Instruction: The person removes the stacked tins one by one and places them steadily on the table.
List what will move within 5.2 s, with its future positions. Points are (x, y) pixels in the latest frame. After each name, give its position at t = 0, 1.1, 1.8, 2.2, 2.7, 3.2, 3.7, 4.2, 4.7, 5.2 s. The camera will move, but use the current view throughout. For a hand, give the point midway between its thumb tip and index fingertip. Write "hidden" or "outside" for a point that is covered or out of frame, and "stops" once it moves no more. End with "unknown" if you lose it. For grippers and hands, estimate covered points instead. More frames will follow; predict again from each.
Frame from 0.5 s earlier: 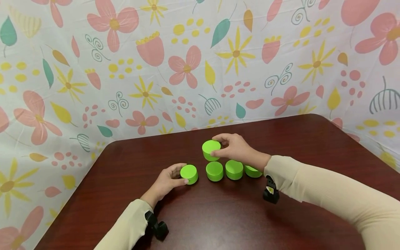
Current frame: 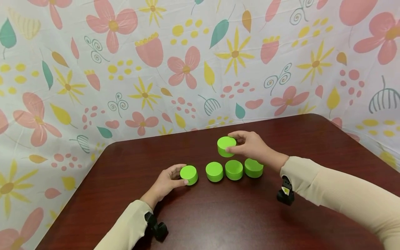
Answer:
round green tin: (227, 147) (257, 149) (270, 153) (275, 158) (275, 164) stops
right hand: (234, 143) (264, 145) (278, 149) (282, 154) (281, 160) stops

